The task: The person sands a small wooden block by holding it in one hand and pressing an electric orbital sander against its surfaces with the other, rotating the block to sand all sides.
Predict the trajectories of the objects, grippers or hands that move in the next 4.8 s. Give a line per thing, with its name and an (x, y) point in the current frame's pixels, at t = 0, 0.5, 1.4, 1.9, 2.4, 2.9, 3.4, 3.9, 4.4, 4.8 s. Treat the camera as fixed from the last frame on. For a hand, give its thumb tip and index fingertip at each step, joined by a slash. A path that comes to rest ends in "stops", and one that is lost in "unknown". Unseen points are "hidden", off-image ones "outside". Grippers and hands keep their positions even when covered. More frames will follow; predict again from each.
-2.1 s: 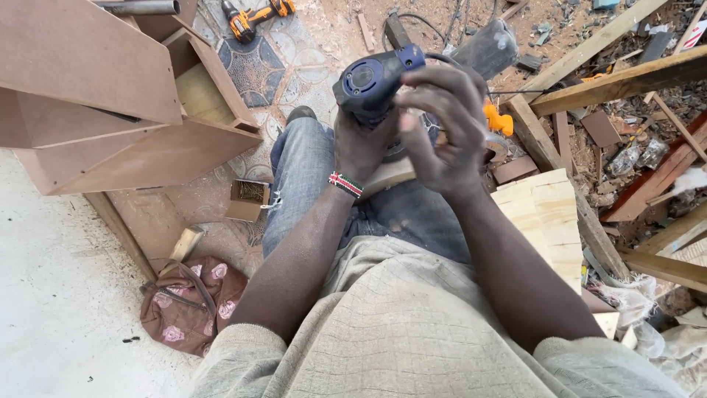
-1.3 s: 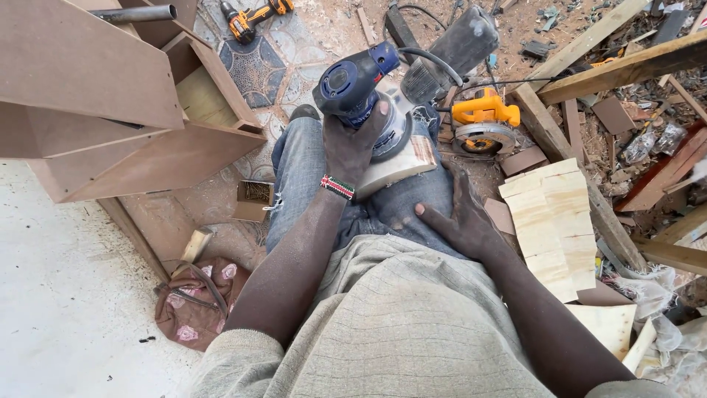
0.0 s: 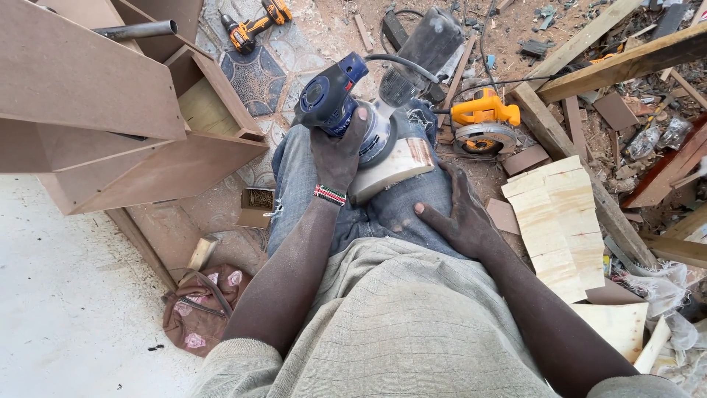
blue electric orbital sander: (346, 107) (355, 101) (371, 99) (372, 99) (377, 95) (385, 95) (386, 95) (390, 99) (380, 92) (382, 90)
left hand: (367, 114)/(340, 100) (379, 112)/(343, 96) (395, 115)/(358, 89) (395, 114)/(357, 88) (400, 111)/(364, 87) (406, 115)/(372, 89) (410, 112)/(373, 85) (413, 119)/(377, 91) (406, 110)/(367, 84) (407, 109)/(369, 82)

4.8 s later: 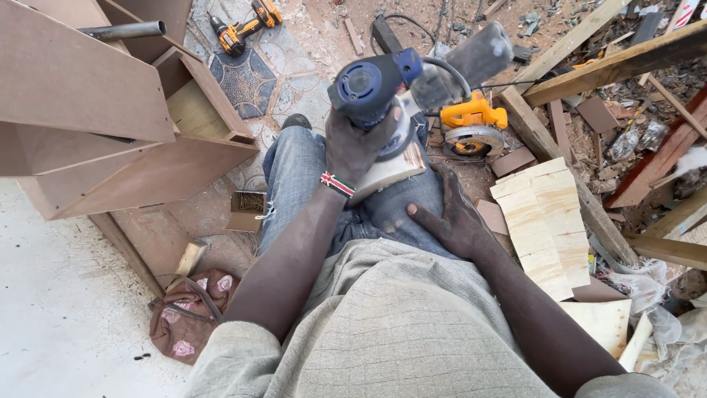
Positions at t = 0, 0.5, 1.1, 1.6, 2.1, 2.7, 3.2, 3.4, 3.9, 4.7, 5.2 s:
blue electric orbital sander: (376, 95) (384, 102) (405, 100) (374, 106) (367, 109) (369, 117) (394, 122) (468, 123) (508, 121) (490, 164) (473, 176)
curved pale wooden block: (391, 169) (391, 169) (391, 169) (391, 169) (391, 169) (391, 169) (379, 168) (374, 167) (384, 166) (401, 187) (398, 190)
left hand: (401, 114)/(363, 86) (408, 120)/(367, 86) (426, 120)/(383, 82) (399, 124)/(357, 95) (395, 120)/(364, 101) (393, 128)/(358, 104) (393, 159)/(372, 107) (380, 172)/(354, 127) (387, 193)/(366, 155) (402, 226)/(393, 184) (374, 162)/(381, 197)
right hand: (409, 208)/(432, 167) (409, 208)/(431, 167) (411, 206)/(432, 164) (410, 207)/(432, 166) (411, 207)/(432, 167) (426, 188)/(440, 167) (368, 132)/(378, 75) (464, 104)/(492, 70) (514, 107)/(550, 75) (501, 140)/(522, 110) (482, 159)/(499, 135)

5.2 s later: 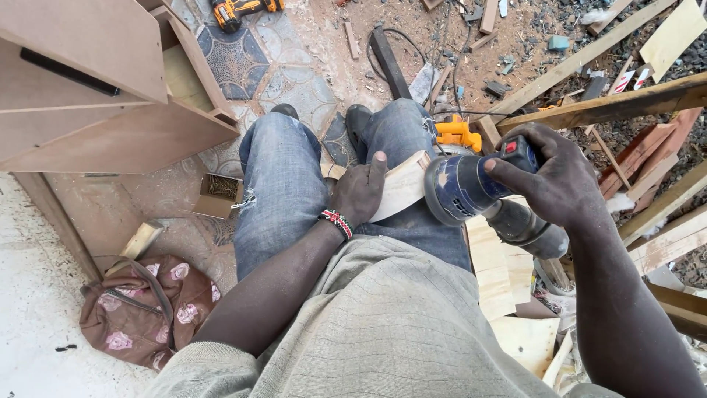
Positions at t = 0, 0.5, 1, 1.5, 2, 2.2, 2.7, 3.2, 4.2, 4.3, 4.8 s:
blue electric orbital sander: (477, 184) (474, 191) (471, 186) (464, 183) (474, 190) (467, 181) (451, 163) (449, 159) (432, 137) (430, 140) (433, 113)
left hand: (380, 157)/(377, 194) (379, 156)/(377, 193) (378, 156)/(375, 193) (379, 156)/(376, 193) (380, 156)/(375, 193) (380, 156)/(375, 193) (374, 156)/(368, 192) (371, 159)/(378, 171) (371, 170)/(378, 174) stops
right hand: (491, 168)/(506, 149) (487, 177)/(502, 154) (485, 173)/(496, 151) (477, 173)/(490, 146) (485, 181)/(498, 155) (483, 170)/(496, 150) (468, 146)/(478, 125) (463, 127)/(475, 127) (442, 96)/(459, 88) (444, 99)/(460, 98) (453, 94)/(472, 81)

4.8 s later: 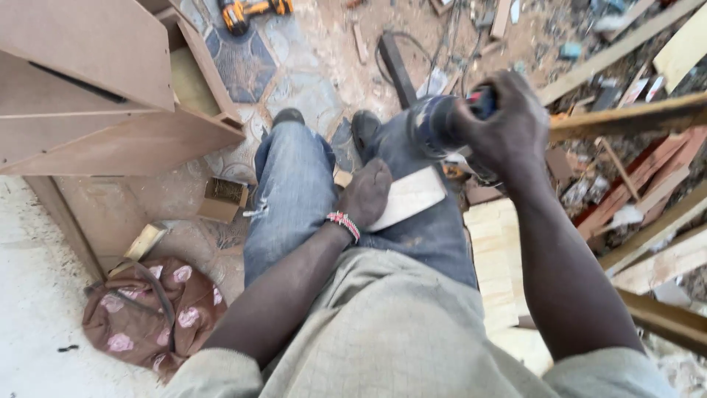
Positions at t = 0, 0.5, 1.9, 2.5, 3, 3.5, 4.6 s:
blue electric orbital sander: (447, 124) (477, 135) (449, 159) (447, 163) (447, 160) (470, 177) (480, 191)
right hand: (468, 106)/(487, 93) (504, 101)/(523, 101) (459, 125)/(474, 117) (456, 120)/(473, 115) (451, 116)/(467, 108) (482, 141)/(493, 144) (498, 161)/(497, 156)

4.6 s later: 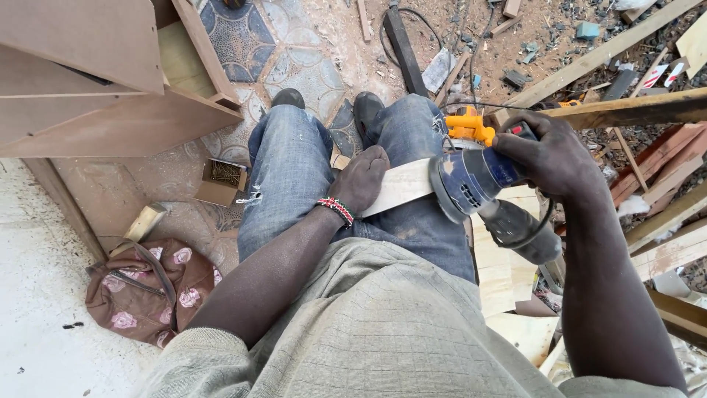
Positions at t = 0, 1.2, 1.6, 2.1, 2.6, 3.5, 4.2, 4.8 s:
blue electric orbital sander: (481, 177) (492, 189) (532, 165) (503, 134) (490, 154) (458, 153) (449, 144) (447, 149)
curved pale wooden block: (399, 185) (397, 185) (358, 158) (398, 163) (405, 160) (408, 182) (414, 186) (407, 181)
left hand: (378, 163)/(385, 173) (388, 159)/(386, 172) (377, 178)/(361, 142) (413, 197)/(406, 148) (421, 192)/(408, 158) (428, 220)/(426, 167) (427, 216)/(424, 169) (423, 209)/(420, 174)
right hand: (500, 145)/(500, 139) (505, 156)/(506, 154) (559, 139)/(575, 121) (538, 108)/(560, 84) (510, 123)/(527, 99) (479, 118)/(489, 107) (459, 110)/(473, 100) (455, 107)/(466, 102)

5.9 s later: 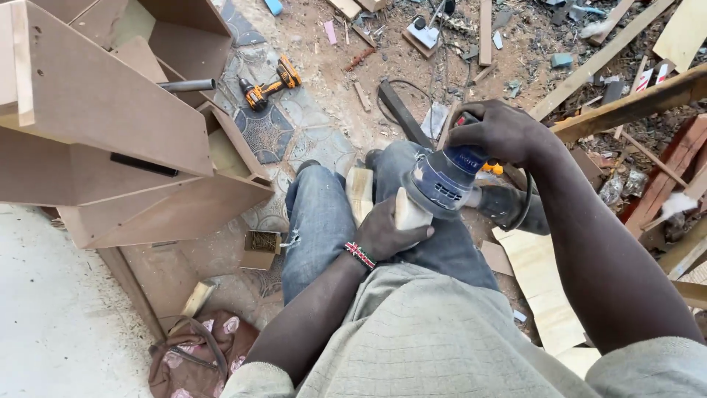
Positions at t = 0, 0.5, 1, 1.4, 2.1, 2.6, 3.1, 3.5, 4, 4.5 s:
blue electric orbital sander: (450, 177) (445, 171) (458, 184) (429, 179) (431, 172) (435, 168) (442, 167) (452, 163) stops
curved pale wooden block: (410, 213) (411, 213) (408, 210) (405, 219) (410, 218) (413, 216) (416, 214) (421, 206) (425, 203) (426, 201)
left hand: (433, 233)/(413, 210) (433, 233)/(415, 209) (428, 232)/(414, 208) (427, 235)/(414, 204) (427, 238)/(414, 208) (428, 240)/(418, 208) (430, 237)/(421, 204) (434, 230)/(419, 196) stops
right hand: (443, 137)/(449, 133) (431, 137)/(443, 126) (464, 153)/(470, 148) (432, 143)/(439, 135) (427, 139)/(426, 131) (430, 132)/(425, 131) (438, 131)/(432, 129) (452, 124)/(442, 126) (461, 124)/(451, 125) (464, 125)/(454, 127)

